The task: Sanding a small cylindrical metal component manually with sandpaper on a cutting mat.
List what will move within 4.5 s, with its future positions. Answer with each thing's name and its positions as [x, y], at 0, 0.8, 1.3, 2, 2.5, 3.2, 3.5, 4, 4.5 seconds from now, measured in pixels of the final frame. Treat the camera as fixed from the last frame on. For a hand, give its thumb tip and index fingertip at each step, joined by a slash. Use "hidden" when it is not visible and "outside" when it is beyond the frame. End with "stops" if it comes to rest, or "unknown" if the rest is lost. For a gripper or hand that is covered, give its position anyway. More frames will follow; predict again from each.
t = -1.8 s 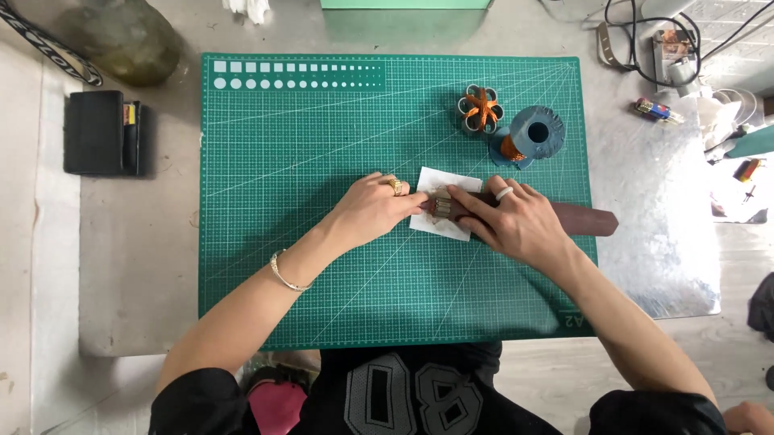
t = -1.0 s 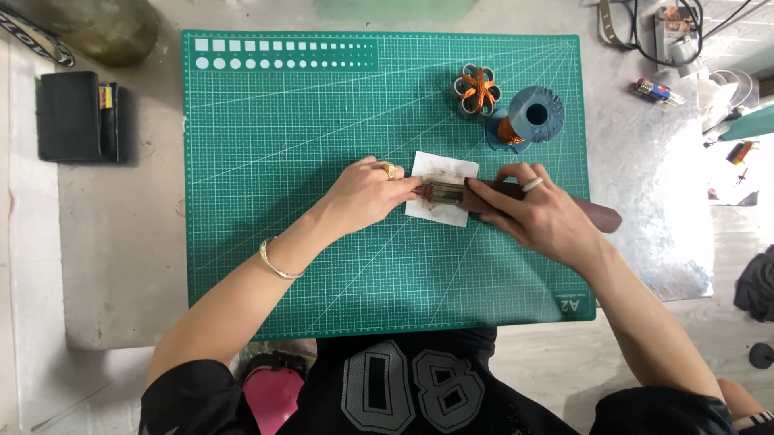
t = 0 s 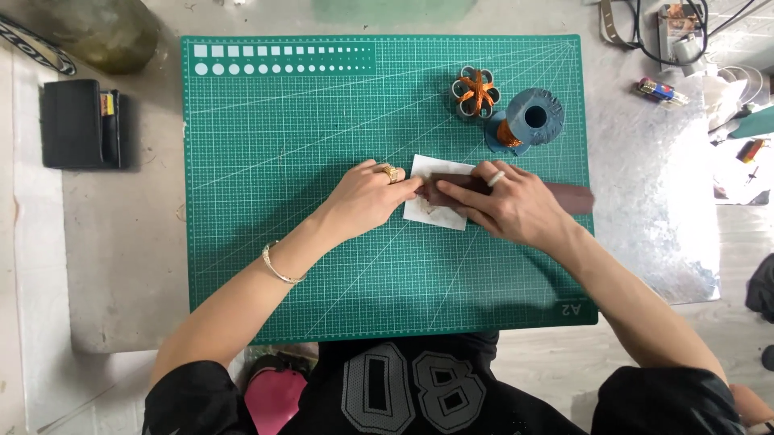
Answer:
folded brown sandpaper strip: [512, 195] [512, 192] [515, 199] [519, 202] [532, 205] [524, 203] [514, 203] [523, 203] [510, 199]
right hand: [460, 208]/[443, 188] [460, 209]/[443, 189] [464, 217]/[448, 195] [469, 215]/[452, 194] [480, 219]/[463, 198] [475, 219]/[457, 197] [467, 220]/[449, 200] [473, 217]/[453, 195] [462, 213]/[441, 192]

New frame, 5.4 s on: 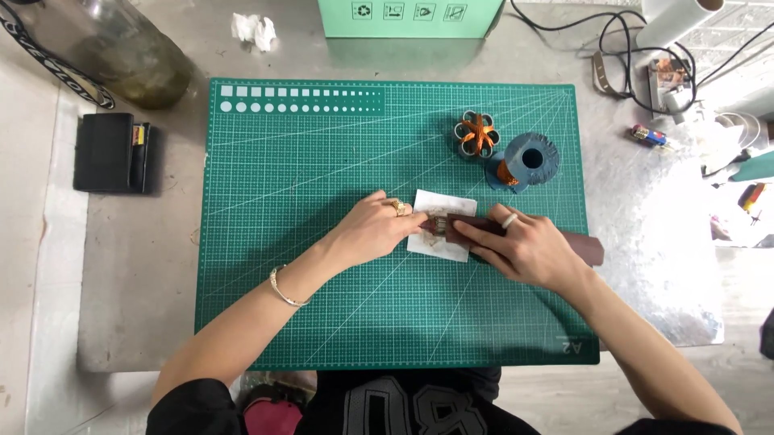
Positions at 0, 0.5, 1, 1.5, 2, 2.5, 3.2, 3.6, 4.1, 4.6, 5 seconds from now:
folded brown sandpaper strip: [525, 239] [509, 240] [513, 240] [525, 248] [510, 247] [545, 257] [520, 282] [533, 247] [507, 232] [518, 240] [506, 237]
right hand: [478, 251]/[457, 231] [458, 249]/[442, 226] [464, 245]/[450, 226] [473, 246]/[460, 226] [461, 247]/[445, 228] [499, 249]/[490, 224] [473, 284]/[456, 270] [477, 248]/[464, 229] [452, 244]/[441, 220] [462, 252]/[447, 228] [454, 250]/[439, 226]

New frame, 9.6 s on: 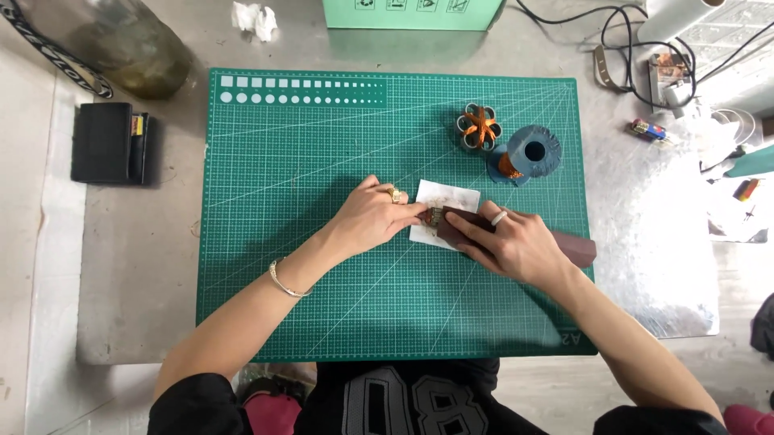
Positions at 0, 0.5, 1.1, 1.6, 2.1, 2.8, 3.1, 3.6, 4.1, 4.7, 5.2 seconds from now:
right hand: [464, 246]/[450, 221] [457, 243]/[448, 218] [466, 247]/[455, 222] [456, 244]/[445, 219] [466, 242]/[453, 217] [448, 238]/[439, 212] [451, 240]/[440, 213] [471, 233]/[460, 218] [455, 244]/[448, 218] [468, 233]/[456, 214] [461, 230]/[449, 213]

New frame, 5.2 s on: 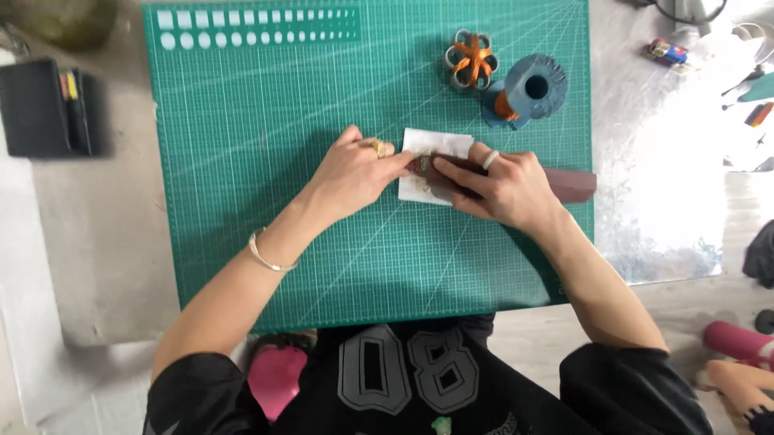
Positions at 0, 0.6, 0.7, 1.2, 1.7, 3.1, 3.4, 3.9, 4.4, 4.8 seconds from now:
folded brown sandpaper strip: [512, 180] [513, 177] [508, 176] [528, 184] [519, 182] [515, 180] [500, 175] [508, 183] [525, 183] [521, 193]
right hand: [452, 187]/[438, 168] [451, 190]/[436, 172] [449, 186]/[433, 168] [467, 191]/[451, 171] [457, 190]/[443, 172] [452, 190]/[442, 174] [441, 186]/[430, 172] [447, 193]/[434, 174] [464, 185]/[454, 170] [459, 192]/[446, 174]

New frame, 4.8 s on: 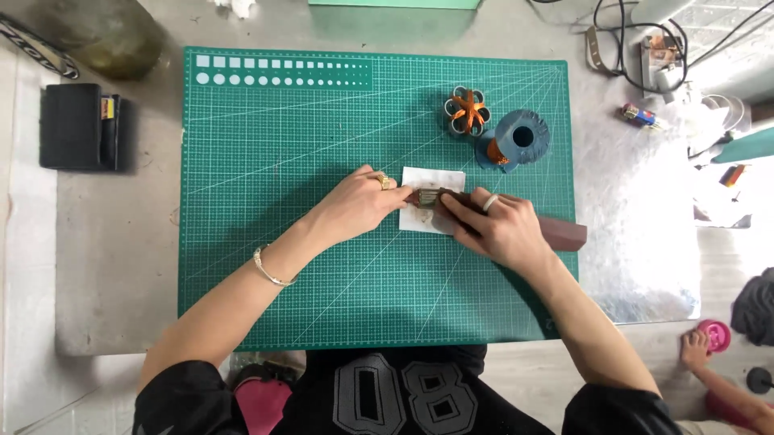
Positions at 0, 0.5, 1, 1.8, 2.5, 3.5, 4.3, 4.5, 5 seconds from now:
folded brown sandpaper strip: [512, 222] [503, 213] [506, 220] [496, 217] [526, 217] stops
right hand: [455, 219]/[444, 203] [441, 213]/[433, 198] [445, 216]/[437, 198] [435, 215]/[426, 196] [465, 209]/[456, 183] [468, 215]/[456, 186] [466, 216]/[456, 190] [467, 216]/[455, 189] [459, 219]/[453, 194]

